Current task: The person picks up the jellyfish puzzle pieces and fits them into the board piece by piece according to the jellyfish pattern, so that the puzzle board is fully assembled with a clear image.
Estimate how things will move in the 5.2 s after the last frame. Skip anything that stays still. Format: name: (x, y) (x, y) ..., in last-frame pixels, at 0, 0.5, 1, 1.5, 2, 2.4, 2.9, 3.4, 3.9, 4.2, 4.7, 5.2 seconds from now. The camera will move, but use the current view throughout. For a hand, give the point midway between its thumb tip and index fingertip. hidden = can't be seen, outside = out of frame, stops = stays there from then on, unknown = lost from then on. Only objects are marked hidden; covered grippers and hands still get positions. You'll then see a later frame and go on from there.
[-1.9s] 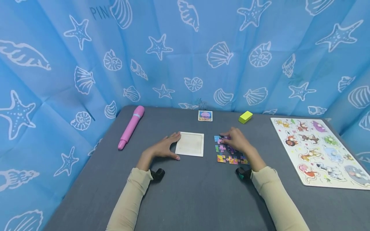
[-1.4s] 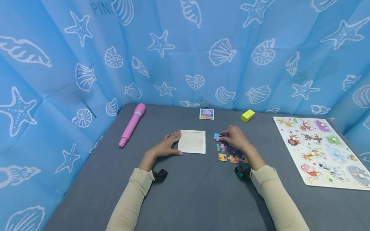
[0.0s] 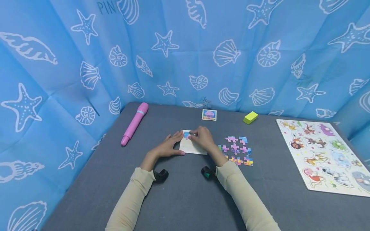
pink jellyfish-head edge puzzle piece: (231, 139) (231, 139) (231, 139) (232, 139) (229, 135) (206, 132) (194, 135) stops
right hand: (193, 134) (211, 129) (239, 136) (239, 138) (235, 136) (214, 132) (201, 135) (199, 135) stops

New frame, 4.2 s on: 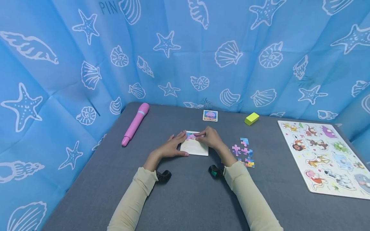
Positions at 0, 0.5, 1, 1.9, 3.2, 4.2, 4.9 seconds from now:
blue corner puzzle piece with pink patch: (245, 141) (245, 141) (245, 141) (245, 141) (245, 142) (237, 136) (205, 137)
right hand: (199, 137) (200, 137) (199, 137) (215, 130) (252, 141) (243, 137) (209, 137)

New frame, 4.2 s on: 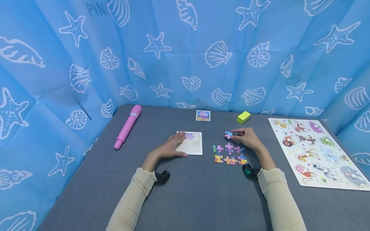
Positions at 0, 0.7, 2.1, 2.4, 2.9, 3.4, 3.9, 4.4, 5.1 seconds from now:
blue corner puzzle piece with pink patch: (229, 135) (198, 136) stops
green and pink edge puzzle piece: (217, 148) (217, 148) (217, 148) (217, 148) (217, 148) (218, 148) (216, 147) (193, 141) (182, 142)
right hand: (235, 135) (202, 137) (199, 138) (199, 137) (219, 140) (222, 148) (221, 147) (199, 141) (186, 142)

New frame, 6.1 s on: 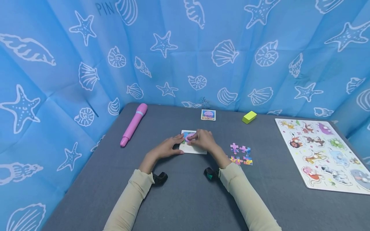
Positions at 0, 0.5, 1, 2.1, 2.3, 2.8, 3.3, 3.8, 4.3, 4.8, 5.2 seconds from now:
pink jellyfish-face puzzle piece: (235, 148) (235, 148) hidden (234, 148) (234, 147) (234, 145) (214, 136) (194, 141) stops
right hand: (191, 140) (192, 140) (208, 136) (240, 148) (240, 147) (239, 147) (219, 138) (199, 141) (196, 140) (196, 141) (201, 139)

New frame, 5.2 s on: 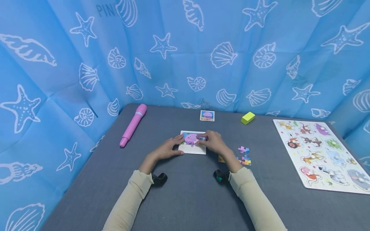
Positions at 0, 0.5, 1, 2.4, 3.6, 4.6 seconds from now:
pink and blue edge puzzle piece: (244, 150) (244, 149) (244, 149) (213, 139) (199, 141) (200, 142)
right hand: (200, 139) (223, 138) (247, 146) (219, 141) (203, 142) (211, 142)

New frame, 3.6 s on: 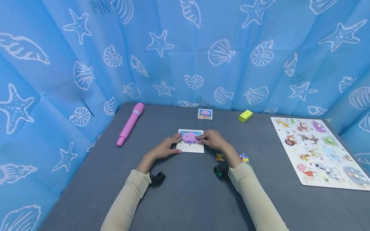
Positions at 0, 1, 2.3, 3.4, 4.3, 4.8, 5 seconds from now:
yellow-orange corner puzzle piece: (220, 157) (220, 157) (220, 156) (186, 146) (183, 147) stops
right hand: (200, 140) (208, 141) (224, 157) (191, 147) (185, 146) (187, 144) (194, 141)

